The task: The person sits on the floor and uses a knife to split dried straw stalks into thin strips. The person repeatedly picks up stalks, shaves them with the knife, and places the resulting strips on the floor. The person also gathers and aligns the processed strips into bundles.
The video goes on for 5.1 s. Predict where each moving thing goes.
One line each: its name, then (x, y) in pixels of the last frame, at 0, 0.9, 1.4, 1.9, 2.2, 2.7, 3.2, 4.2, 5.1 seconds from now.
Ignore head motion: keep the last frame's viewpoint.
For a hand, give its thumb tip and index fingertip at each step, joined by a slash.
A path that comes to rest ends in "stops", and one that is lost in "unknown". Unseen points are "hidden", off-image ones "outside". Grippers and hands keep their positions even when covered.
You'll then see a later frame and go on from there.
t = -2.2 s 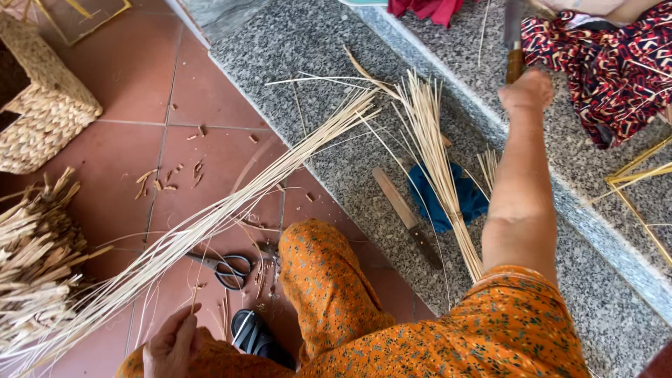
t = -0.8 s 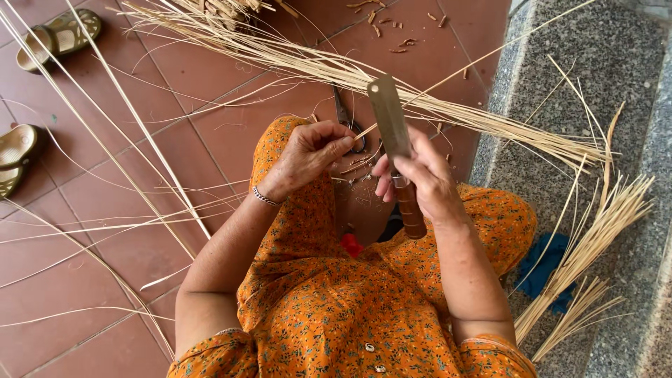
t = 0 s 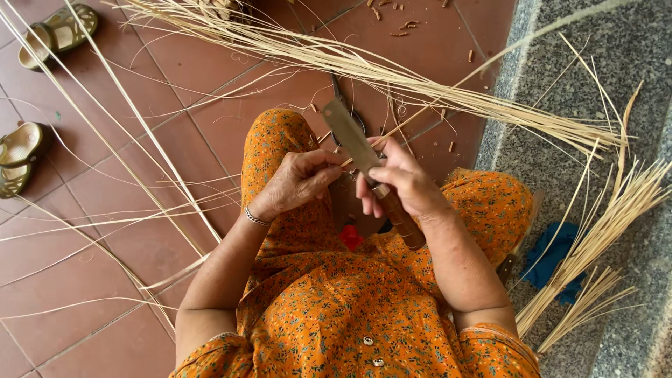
broad knife with wooden handle: (375, 178) (419, 161) (376, 183) (384, 181) (392, 174) (425, 156) (388, 174) (409, 166) (464, 151)
long pale straw strip: (386, 136) (361, 156) (391, 140) (351, 167) (353, 166) (347, 167) (361, 159) (346, 173) (291, 182)
left hand: (338, 170)/(344, 163) (290, 192)/(297, 188) (348, 175)/(351, 170) (336, 180)/(340, 179) (330, 184)/(336, 184) (302, 191)/(309, 194) (347, 168)/(347, 162) (317, 190)/(320, 189) (266, 191)/(271, 188)
right hand: (375, 170)/(364, 146) (417, 148)/(414, 133) (373, 173)/(367, 157) (381, 169)/(374, 152) (391, 163)/(385, 145) (425, 144)/(420, 125) (387, 163)/(383, 145) (407, 156)/(405, 140) (467, 136)/(469, 124)

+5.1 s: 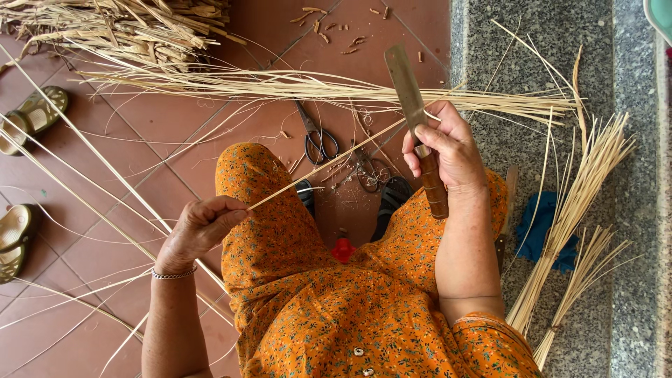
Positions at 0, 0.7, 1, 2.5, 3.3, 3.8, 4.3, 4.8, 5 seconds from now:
broad knife with wooden handle: (420, 142) (394, 155) (383, 160) (359, 182) (341, 195) (374, 165) (347, 185) (357, 175) (389, 147)
long pale straw strip: (262, 202) (265, 191) (286, 189) (322, 174) (341, 151) (326, 172) (320, 168) (320, 159) (317, 161)
left hand: (243, 215)/(248, 211) (252, 202)/(258, 199) (277, 200)/(280, 187) (318, 184)/(320, 169) (312, 181)/(315, 173) (296, 197)/(300, 199) (309, 171)/(307, 161) (312, 173)/(307, 154) (287, 197)/(290, 189)
right hand: (419, 127)/(420, 115) (395, 142)/(383, 104) (380, 148)/(367, 132) (358, 171)/(342, 146) (333, 187)/(320, 170) (369, 153)/(366, 140) (340, 174)/(328, 158) (351, 163)/(341, 144) (384, 134)/(378, 110)

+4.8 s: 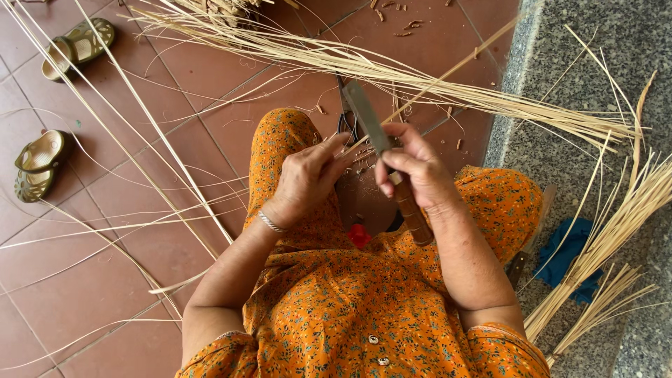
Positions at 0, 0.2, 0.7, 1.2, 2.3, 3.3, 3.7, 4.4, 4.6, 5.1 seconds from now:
broad knife with wooden handle: (391, 168) (431, 145) (384, 174) (372, 181) (436, 133) (473, 132) (470, 133) (479, 137) (479, 137) (489, 156)
long pale straw strip: (355, 145) (351, 146) (345, 168) (329, 171) (58, 264) (139, 241) (139, 241) (194, 215) (183, 222) (183, 222)
long thin straw strip: hidden hidden hidden hidden (127, 207) (127, 207) (127, 207) (127, 207) (191, 187) (240, 144)
left hand: (344, 158)/(343, 137) (314, 178)/(318, 170) (324, 185)/(333, 190) (313, 183)/(322, 189) outside (179, 215)/(185, 216) (247, 231)/(245, 231) (223, 209)/(233, 202) (251, 193)/(254, 193) (283, 163)/(281, 160)
right hand: (387, 154)/(380, 133) (428, 131)/(427, 104) (378, 161)/(370, 151) (372, 173)/(359, 154) (440, 117)/(429, 102) (474, 112)/(464, 104) (471, 114)/(460, 104) (482, 114)/(474, 110) (481, 118)/(471, 110) (507, 134)/(497, 113)

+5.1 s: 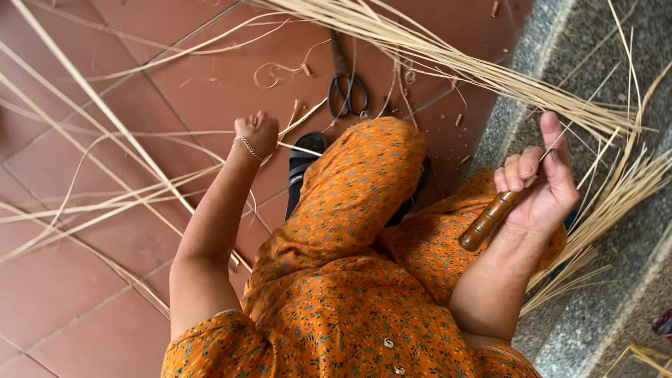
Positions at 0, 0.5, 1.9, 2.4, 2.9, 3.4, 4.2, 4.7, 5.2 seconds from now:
broad knife with wooden handle: (528, 178) (563, 190) (651, 222) outside outside (418, 177) (412, 188) (418, 177) (446, 168)
long thin straw strip: (226, 132) (400, 53) (570, 176) (543, 199) (634, 197) (532, 275) (527, 312) (510, 294) (500, 254)
left hand: (271, 137)/(269, 132) (385, 93)/(390, 84) (400, 100)/(404, 87) (381, 81)/(385, 69) (431, 138)/(438, 117) (361, 144)/(362, 136) (351, 160)/(349, 155) (339, 167)/(340, 162) (293, 159)/(295, 153)
right hand: (557, 158)/(549, 129) (589, 179)/(586, 143) outside unknown

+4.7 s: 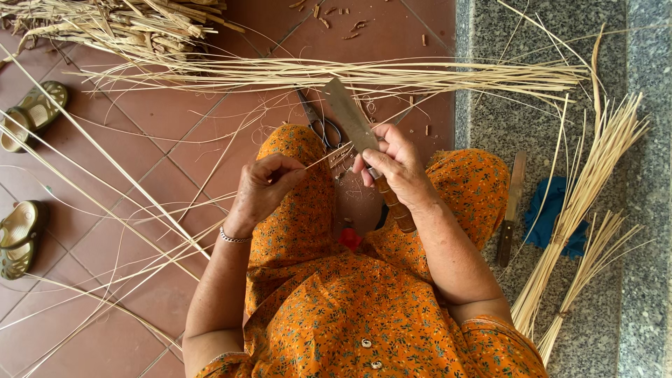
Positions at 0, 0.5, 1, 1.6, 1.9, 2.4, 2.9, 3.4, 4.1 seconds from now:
broad knife with wooden handle: (371, 163) (393, 149) (367, 162) (396, 148) (406, 146) (404, 148) (383, 159) (401, 149) (438, 140)
long thin straw strip: (329, 156) (333, 149) (342, 147) (347, 143) (339, 145) (339, 151) (352, 145) (356, 144) (348, 145)
left hand: (302, 173)/(302, 170) (269, 181)/(269, 175) (330, 159)/(328, 148) (302, 168)/(303, 162) (274, 175)/(275, 168) (269, 183)/(268, 157) (338, 152)/(335, 149) (321, 163)/(320, 159) (257, 178)/(257, 173)
right hand: (367, 151)/(363, 135) (392, 137)/(394, 122) (365, 152)/(364, 137) (394, 135)/(395, 120) (406, 133)/(408, 116) (403, 133)/(405, 120) (383, 149)/(385, 131) (404, 137)/(406, 123) (440, 126)/(446, 112)

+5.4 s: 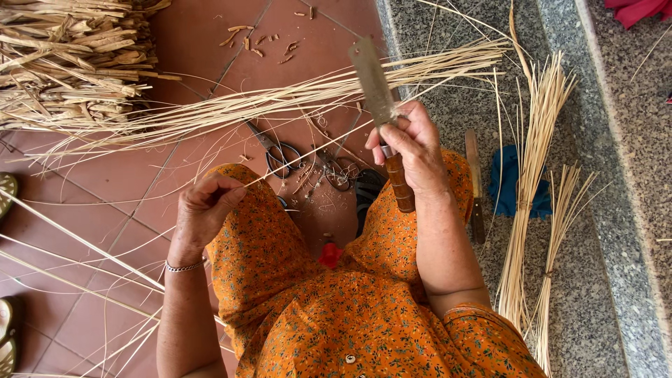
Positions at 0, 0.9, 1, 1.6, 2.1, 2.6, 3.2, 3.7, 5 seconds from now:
broad knife with wooden handle: (385, 139) (335, 174) (329, 175) (368, 148) (418, 131) (457, 122) (456, 118) (413, 165) (335, 182)
long thin straw strip: (310, 154) (296, 160) (304, 161) (306, 158) (291, 163) (174, 187) (4, 84) (276, 80) (298, 185)
left hand: (241, 193)/(240, 190) (287, 168)/(288, 162) (297, 170)/(299, 162) (270, 181)/(270, 180) (227, 192)/(226, 187) (202, 176)/(204, 172) (54, 102)/(11, 76) (244, 110)/(264, 78) (280, 211)/(286, 206)
right hand: (386, 122)/(389, 109) (329, 169)/(316, 138) (324, 167)/(313, 147) (366, 138)/(364, 125) (418, 120)/(419, 104) (466, 108)/(467, 98) (461, 106)/(464, 95) (410, 159)/(395, 133) (328, 172)/(321, 162)

